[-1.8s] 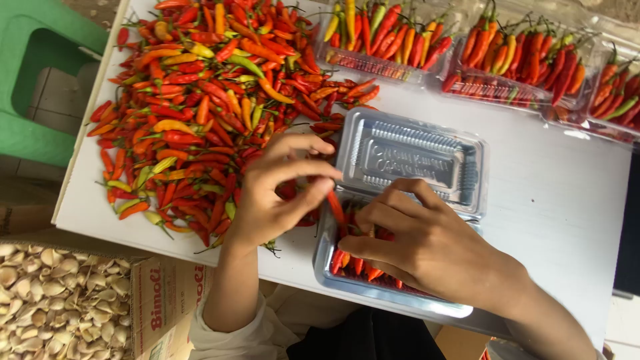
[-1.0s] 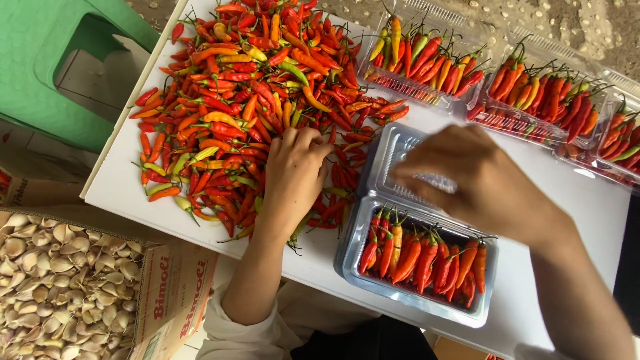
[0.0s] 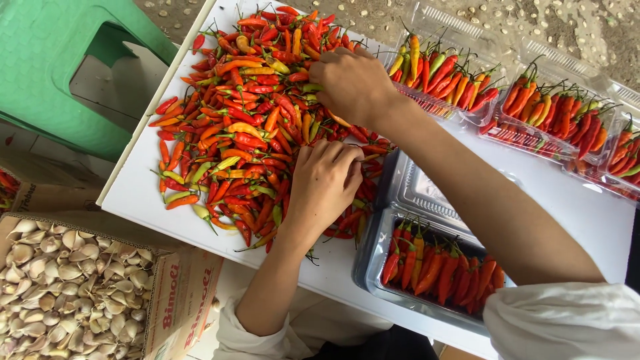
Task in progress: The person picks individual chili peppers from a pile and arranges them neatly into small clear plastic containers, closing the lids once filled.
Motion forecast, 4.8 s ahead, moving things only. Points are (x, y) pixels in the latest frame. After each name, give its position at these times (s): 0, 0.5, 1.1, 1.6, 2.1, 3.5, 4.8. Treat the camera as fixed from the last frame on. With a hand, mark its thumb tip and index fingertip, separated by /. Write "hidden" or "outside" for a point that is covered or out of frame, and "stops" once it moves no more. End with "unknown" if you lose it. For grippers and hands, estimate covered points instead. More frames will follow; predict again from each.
curved green chili: (312, 88) (433, 143) (503, 253) (511, 254) (511, 250) (486, 270) (486, 271)
orange-red chili: hidden (368, 153) (426, 244) (427, 254) stops
left hand: (355, 164)/(357, 161) (363, 160)/(365, 154) (436, 225)/(439, 223) (450, 229)/(461, 225) (443, 253)/(468, 222) (444, 218)/(455, 210) (445, 216)/(453, 210)
right hand: (316, 94)/(317, 83) (443, 162)/(436, 138) (505, 271)/(505, 245) (513, 270)/(511, 245) (510, 267)/(515, 238) (496, 274)/(482, 251) (491, 262)/(486, 258)

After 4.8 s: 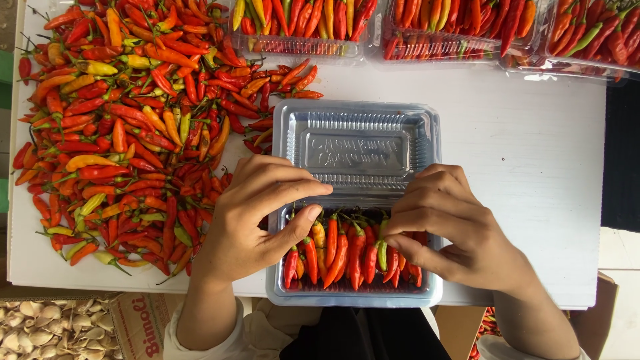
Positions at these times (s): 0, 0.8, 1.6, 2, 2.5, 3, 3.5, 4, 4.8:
long yellow-orange chili: (221, 137) (221, 137) (221, 137) (221, 137) (221, 137) (221, 137) (183, 126) (201, 120) (263, 202)
small red chili: hidden hidden hidden hidden hidden hidden hidden (260, 160) (297, 239)
left hand: (315, 205)/(327, 192) (290, 228)/(307, 221) (300, 243)/(300, 232) (121, 134)/(126, 119) (188, 133)/(179, 127) (211, 168)/(202, 161) (171, 135)/(166, 142) (183, 151)/(174, 134) (239, 188)/(248, 183)
right hand: (388, 239)/(384, 235) (391, 237)/(381, 231) (387, 238)/(377, 231) (394, 238)/(381, 231) (363, 228)/(350, 222) (249, 141)/(257, 128) (254, 132)/(261, 118) (289, 164)/(285, 157) (309, 244)/(293, 235)

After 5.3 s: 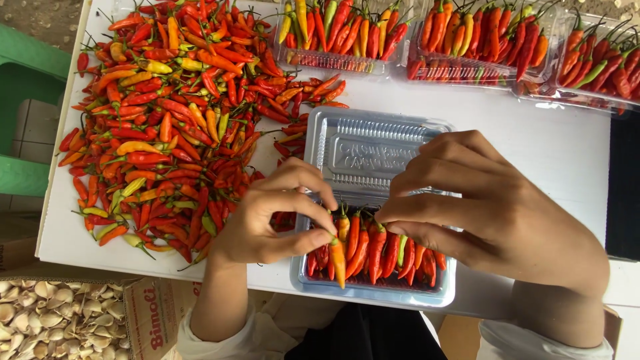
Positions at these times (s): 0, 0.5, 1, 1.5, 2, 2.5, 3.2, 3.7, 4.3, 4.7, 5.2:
long yellow-orange chili: (338, 260) (343, 248) stops
left hand: (329, 236)/(330, 231) (332, 224)/(339, 225) (331, 211)/(344, 191) (324, 218)/(341, 192) (325, 219)/(342, 193) (334, 230)/(346, 196) (328, 226)/(341, 197) (188, 143)/(193, 140) (153, 140)/(147, 124) (188, 135)/(186, 125) (191, 133)/(194, 122)
right hand: (404, 238)/(380, 216) (395, 234)/(376, 218) (367, 234)/(351, 213) (360, 225)/(343, 210) (359, 222)/(343, 210) (361, 223)/(347, 207) (357, 229)/(345, 216) (359, 237)/(343, 222) (357, 237)/(341, 220) (288, 227)/(274, 218) (252, 186)/(263, 171)

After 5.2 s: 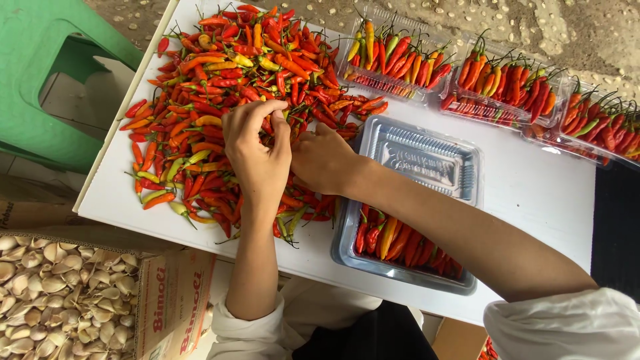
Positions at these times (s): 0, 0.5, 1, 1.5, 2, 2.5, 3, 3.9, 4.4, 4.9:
plump red chili: hidden hidden hidden (355, 152) (397, 163) (451, 188) (428, 240) (413, 250) stops
yellow-green chili: hidden hidden hidden hidden hidden hidden (358, 194) (454, 234) (470, 247) (468, 234)
left hand: (277, 113)/(285, 104) (280, 114)/(289, 106) (291, 125)/(303, 120) (315, 176)/(322, 165) (312, 185)/(330, 187) (334, 152)/(333, 148) (349, 180)/(344, 185) (463, 222)/(454, 224) (467, 238)/(466, 231) (457, 222)/(464, 208)
right hand: (294, 176)/(305, 165) (292, 188)/(305, 174) (312, 185)/(320, 184) (358, 151)/(356, 147) (415, 166)/(408, 159) (478, 197)/(475, 185) (462, 249)/(448, 237) (478, 233)/(466, 222) (494, 269)/(481, 263) (474, 248)/(467, 250)

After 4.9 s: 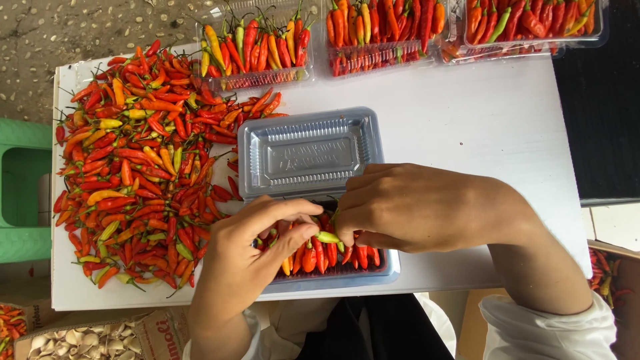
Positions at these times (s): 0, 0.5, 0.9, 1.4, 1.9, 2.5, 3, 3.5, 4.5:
yellow-green chili: (329, 238) (322, 251) (328, 254) (335, 253) (344, 253) (344, 252) (355, 246) (357, 249) (356, 251)
curved red chili: hidden (361, 250) (360, 253) (370, 247) (365, 252) (382, 256) (366, 256) stops
left hand: (313, 230)/(318, 211) (313, 231)/(319, 215) (321, 231)/(330, 215) (333, 232)/(339, 217) (344, 236)/(335, 224) (332, 239)/(352, 227) (350, 247)/(350, 236) (347, 240)/(354, 226) (178, 185)/(182, 178)
right hand: (351, 246)/(351, 248) (360, 239)/(368, 236) (356, 243)/(353, 246) (362, 230)/(361, 233) (360, 252)/(360, 250) (399, 262)/(388, 232) (375, 255)/(359, 252) (369, 238)/(372, 237) (360, 211)/(384, 210)

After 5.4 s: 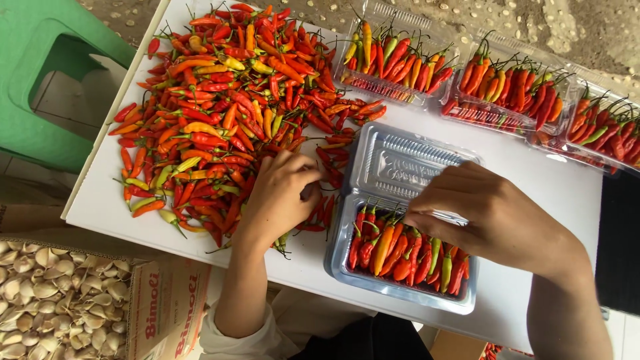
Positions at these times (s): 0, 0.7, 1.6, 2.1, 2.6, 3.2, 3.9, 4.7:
pointed red chili: hidden hidden hidden (360, 162) (421, 279) (396, 265) (399, 271) (399, 271)
short red chili: hidden hidden hidden (286, 176) (377, 202) (456, 245) hidden hidden
left hand: (317, 190)/(321, 177) (300, 182)/(305, 175) (295, 181)/(300, 164) (304, 158)/(303, 149) (372, 189)/(376, 184) (452, 231)/(462, 230) (463, 253)/(474, 244) (381, 158)/(374, 121)
right hand: (413, 226)/(409, 218) (328, 181)/(335, 180) (323, 179)/(322, 179) (375, 165)/(380, 163) (460, 266)/(449, 253) (449, 243)/(445, 237) (505, 230)/(495, 215) (486, 188)/(503, 147)

